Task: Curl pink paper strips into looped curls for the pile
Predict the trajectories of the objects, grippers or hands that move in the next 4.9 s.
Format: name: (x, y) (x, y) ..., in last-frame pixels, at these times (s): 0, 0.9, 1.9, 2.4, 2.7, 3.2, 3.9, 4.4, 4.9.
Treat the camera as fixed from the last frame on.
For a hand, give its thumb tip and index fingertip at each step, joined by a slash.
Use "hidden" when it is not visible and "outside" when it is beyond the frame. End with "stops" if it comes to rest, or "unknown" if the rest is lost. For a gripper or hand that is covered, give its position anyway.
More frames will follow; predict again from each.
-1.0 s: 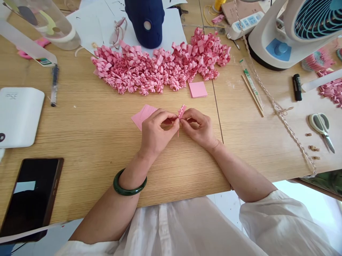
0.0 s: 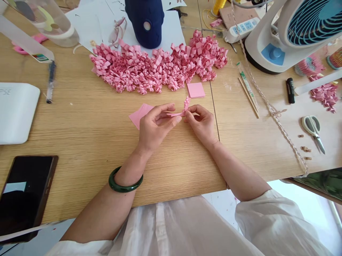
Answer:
pink fringed paper piece: (183, 111) (191, 115) (193, 117) (192, 113) (192, 113) (189, 116) (192, 112) stops
left hand: (179, 115)/(175, 107) (176, 114)/(179, 118) (176, 117)/(177, 118) (176, 118)/(179, 118) (175, 119)/(178, 118) (172, 119)/(174, 120) (177, 114)/(179, 114) (178, 115)/(178, 116) (174, 115)/(176, 118)
right hand: (183, 111)/(184, 115) (177, 114)/(180, 118) (177, 117)/(181, 119) (176, 116)/(181, 119) (176, 116)/(181, 119) (176, 120)/(177, 123) (178, 113)/(182, 117) (177, 114)/(180, 117) (174, 117)/(178, 119)

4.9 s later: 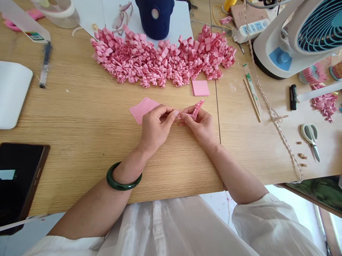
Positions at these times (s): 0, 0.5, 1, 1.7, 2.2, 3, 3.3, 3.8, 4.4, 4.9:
left hand: (178, 111)/(179, 115) (178, 111)/(181, 113) (176, 113)/(180, 115) (176, 107)/(179, 108) (179, 113)/(182, 113) (177, 112)/(179, 114) (177, 108)/(180, 114) (178, 112)/(182, 114) (179, 114)/(181, 115) (178, 111)/(177, 114)

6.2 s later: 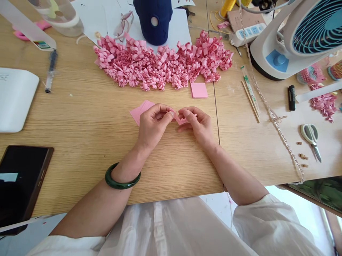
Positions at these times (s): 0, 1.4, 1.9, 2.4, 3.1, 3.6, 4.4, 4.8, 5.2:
pink fringed paper piece: (181, 120) (177, 128) (176, 128) (172, 129) (173, 126) stops
left hand: (174, 112)/(173, 113) (180, 119)/(178, 123) (184, 114)/(181, 119) (182, 113)/(178, 120) (182, 115)/(178, 121) (180, 115)/(178, 120) (181, 117)/(180, 121) (182, 115)/(181, 121) (181, 116)/(180, 124)
right hand: (181, 110)/(179, 114) (177, 116)/(181, 119) (180, 112)/(181, 118) (179, 112)/(179, 116) (177, 116)/(180, 117) (178, 116)/(180, 117) (179, 116)/(181, 118) stops

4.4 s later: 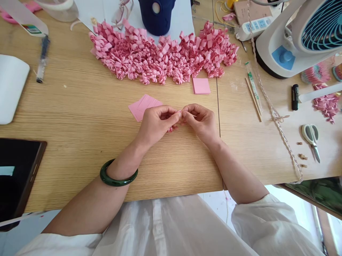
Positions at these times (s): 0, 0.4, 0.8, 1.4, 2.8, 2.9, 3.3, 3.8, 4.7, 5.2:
pink fringed paper piece: (173, 124) (174, 124) (176, 124) (173, 126) (175, 124) (175, 123) (177, 123) (180, 125) (176, 121) (177, 123)
left hand: (182, 113)/(181, 118) (183, 111)/(183, 117) (183, 112)/(181, 120) (181, 112)/(180, 116) (181, 110)/(180, 117) (179, 108)/(179, 115) (179, 110)/(178, 112) (181, 115)/(181, 116) (178, 106)/(175, 111) (177, 111)/(179, 114)
right hand: (180, 112)/(182, 115) (183, 111)/(183, 114) (182, 112)/(182, 115) (181, 110)/(181, 114) (183, 114)/(178, 116) (183, 113)/(178, 114) (181, 111)/(179, 112) (184, 114)/(184, 117) (187, 113)/(176, 113) (181, 111)/(182, 113)

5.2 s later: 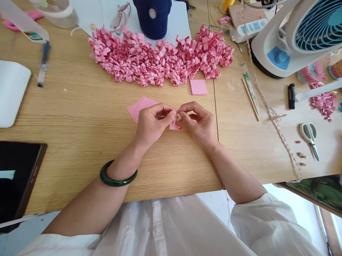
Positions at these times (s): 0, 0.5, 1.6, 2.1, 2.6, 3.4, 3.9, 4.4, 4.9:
left hand: (175, 112)/(176, 114) (178, 116)/(180, 117) (177, 115)/(176, 115) (173, 106)/(172, 109) (176, 111)/(178, 112) (181, 114)/(180, 115) (177, 113)/(177, 115) (174, 108)/(173, 110) (177, 112)/(178, 114)
right hand: (178, 112)/(179, 114) (181, 117)/(183, 119) (179, 117)/(175, 117) (186, 115)/(172, 112) (181, 113)/(179, 115) (183, 114)/(183, 118) (179, 116)/(174, 118) (184, 114)/(173, 112) (180, 112)/(180, 115)

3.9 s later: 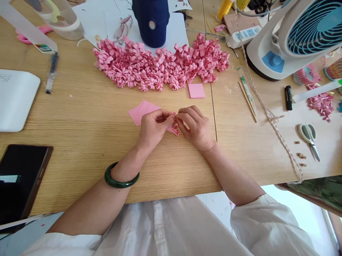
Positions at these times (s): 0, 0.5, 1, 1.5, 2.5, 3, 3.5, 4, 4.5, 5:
left hand: (176, 116)/(176, 118) (173, 111)/(172, 113) (176, 115)/(177, 117) (177, 117)/(180, 118) (178, 117)/(179, 119) (176, 115)/(176, 117) (173, 107)/(173, 112) (178, 114)/(178, 116) (176, 116)/(179, 117) (182, 116)/(180, 118)
right hand: (178, 119)/(174, 120) (182, 116)/(172, 115) (179, 115)/(179, 118) (181, 117)/(181, 120) (182, 116)/(182, 120) (177, 118)/(175, 120) (184, 116)/(171, 114) (180, 116)/(181, 119) (178, 117)/(180, 120) (181, 117)/(183, 120)

